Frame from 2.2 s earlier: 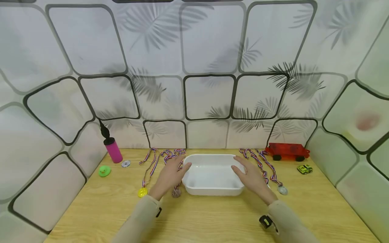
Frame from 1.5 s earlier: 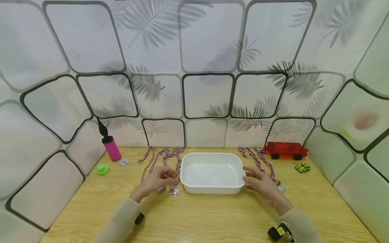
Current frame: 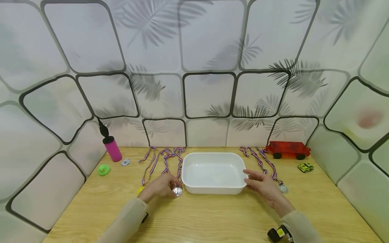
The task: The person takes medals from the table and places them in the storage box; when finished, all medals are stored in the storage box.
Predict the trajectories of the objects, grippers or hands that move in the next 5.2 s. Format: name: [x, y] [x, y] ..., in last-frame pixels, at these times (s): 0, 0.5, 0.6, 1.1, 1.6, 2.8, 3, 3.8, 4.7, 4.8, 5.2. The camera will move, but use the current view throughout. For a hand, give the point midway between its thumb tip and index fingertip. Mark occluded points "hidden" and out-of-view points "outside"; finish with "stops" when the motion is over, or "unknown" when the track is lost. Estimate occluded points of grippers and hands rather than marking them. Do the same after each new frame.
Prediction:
silver medal with striped ribbon: [177, 192] [177, 180] [176, 177] [176, 154] [173, 126] [185, 138] [186, 140] [207, 153] [221, 161] [222, 162] [230, 166]
left hand: [179, 193] [180, 178] [180, 174] [178, 150] [175, 121] [187, 134] [188, 136] [209, 151] [223, 158] [224, 159] [231, 163]

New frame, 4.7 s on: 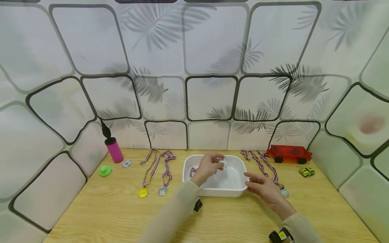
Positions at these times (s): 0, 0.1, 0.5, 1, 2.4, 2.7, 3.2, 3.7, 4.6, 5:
silver medal with striped ribbon: [222, 164] [224, 165] [231, 169] [233, 172] [235, 180] stops
left hand: [224, 161] [225, 161] [232, 166] [233, 171] [228, 175] [221, 171] [196, 166] [174, 168] [164, 187] [165, 191]

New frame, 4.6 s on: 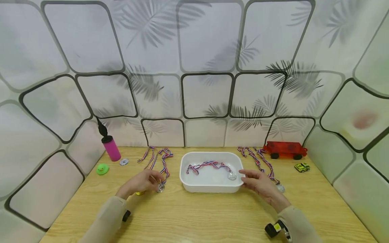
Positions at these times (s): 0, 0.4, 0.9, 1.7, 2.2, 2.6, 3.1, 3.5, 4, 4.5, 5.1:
silver medal with striped ribbon: [160, 188] [161, 187] [160, 187] [161, 182] [163, 166] [165, 157] [164, 140] [167, 130] [171, 119] [181, 129] [190, 144]
left hand: [162, 185] [163, 189] [162, 189] [164, 180] [166, 160] [168, 152] [165, 135] [167, 125] [171, 113] [183, 123] [191, 139]

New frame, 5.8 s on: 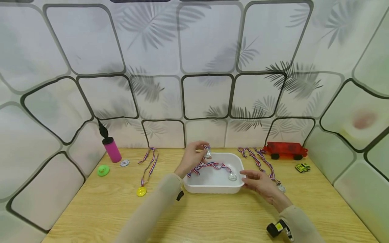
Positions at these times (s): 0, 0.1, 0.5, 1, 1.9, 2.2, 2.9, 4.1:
silver medal with striped ribbon: [207, 153] [209, 155] [215, 160] [219, 166] [222, 176] stops
left hand: [208, 148] [210, 149] [216, 155] [220, 164] [221, 171] [220, 172] [214, 168] [176, 163]

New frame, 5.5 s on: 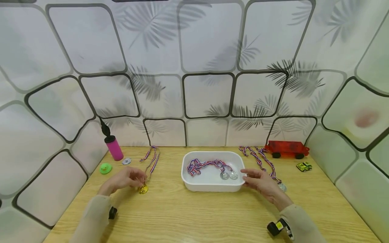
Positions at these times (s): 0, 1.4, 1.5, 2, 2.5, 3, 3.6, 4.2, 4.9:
gold medal with striped ribbon: [143, 189] [145, 185] [147, 183] [151, 170] [159, 158] [163, 150] [167, 130] [172, 114] [187, 101]
left hand: [145, 181] [148, 182] [149, 180] [154, 166] [160, 152] [165, 146] [167, 125] [172, 109] [187, 97]

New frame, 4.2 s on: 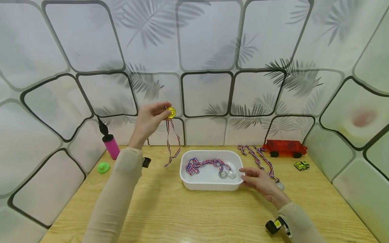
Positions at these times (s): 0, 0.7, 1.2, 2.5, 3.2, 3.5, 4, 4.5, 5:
gold medal with striped ribbon: [171, 113] [186, 99] [195, 115] [194, 123] [207, 143] [211, 150] [213, 161] [212, 169] [215, 175]
left hand: [171, 108] [186, 95] [195, 111] [195, 119] [209, 140] [214, 147] [215, 156] [215, 165] [217, 172]

